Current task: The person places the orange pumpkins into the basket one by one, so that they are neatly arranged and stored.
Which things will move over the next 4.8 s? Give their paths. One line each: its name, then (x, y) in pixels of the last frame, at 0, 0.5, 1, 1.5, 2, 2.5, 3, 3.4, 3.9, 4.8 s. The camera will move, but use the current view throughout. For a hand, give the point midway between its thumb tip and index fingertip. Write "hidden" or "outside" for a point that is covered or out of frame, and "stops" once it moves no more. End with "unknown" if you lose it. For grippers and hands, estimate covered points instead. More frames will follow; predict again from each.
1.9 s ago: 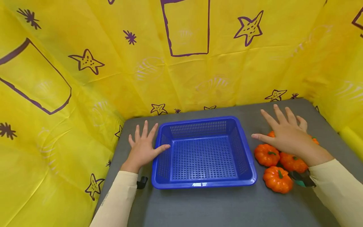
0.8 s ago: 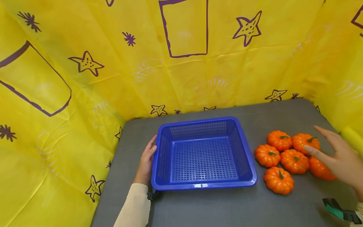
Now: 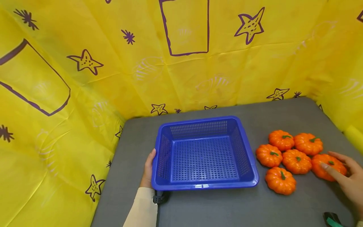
small orange pumpkin: (328, 167) (328, 167) (328, 167) (328, 167) (331, 163) (331, 155) (320, 152) (306, 148) (289, 147) (258, 149)
right hand: (327, 159) (329, 158) (330, 157) (331, 157) (339, 155) (339, 145) (323, 144) (309, 140) (290, 140) (258, 143)

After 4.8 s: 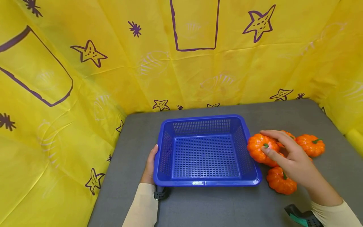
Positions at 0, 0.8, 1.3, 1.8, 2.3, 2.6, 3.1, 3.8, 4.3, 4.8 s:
small orange pumpkin: (263, 148) (245, 144) (234, 143) (227, 142) (219, 139) (216, 138) (208, 136) (199, 134) (191, 132) (186, 132)
right hand: (263, 143) (242, 139) (231, 138) (225, 136) (217, 133) (213, 132) (204, 131) (194, 129) (186, 127) (181, 127)

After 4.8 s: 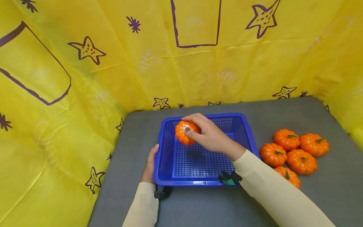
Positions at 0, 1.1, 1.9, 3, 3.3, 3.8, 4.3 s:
small orange pumpkin: (187, 132) (180, 129) (181, 139) stops
right hand: (181, 127) (174, 123) (176, 136) (176, 134) (179, 130) (181, 124) (184, 122)

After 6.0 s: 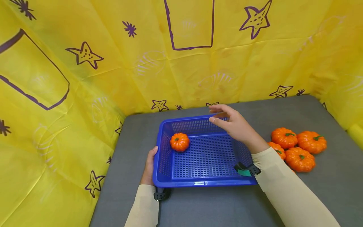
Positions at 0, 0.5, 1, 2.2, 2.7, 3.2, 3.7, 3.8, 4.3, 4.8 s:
right hand: (208, 114) (224, 113) (238, 114) (281, 117) (297, 116) (313, 119) (315, 126) (311, 129) (311, 133) (313, 134)

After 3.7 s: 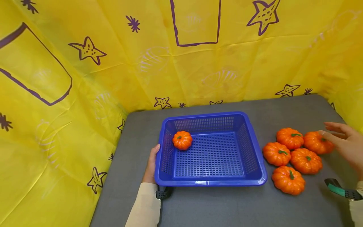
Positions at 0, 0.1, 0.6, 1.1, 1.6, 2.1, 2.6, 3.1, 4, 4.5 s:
small orange pumpkin: (319, 143) (319, 143) (318, 142) (319, 142) (325, 137) (318, 130) (301, 129) (280, 130) (246, 139) (222, 147)
right hand: (323, 127) (319, 130) (319, 134) (321, 135) (330, 129) (321, 122) (304, 120) (283, 123) (246, 133) (220, 142)

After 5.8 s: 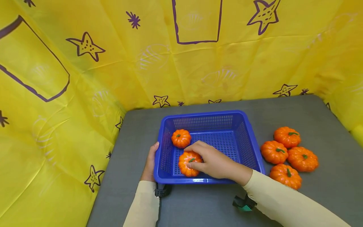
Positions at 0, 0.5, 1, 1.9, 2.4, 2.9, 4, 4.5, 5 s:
small orange pumpkin: (191, 164) (183, 165) stops
right hand: (184, 159) (176, 161) (176, 162) (178, 165) (178, 162) (181, 159) (198, 148) (210, 142) (227, 136)

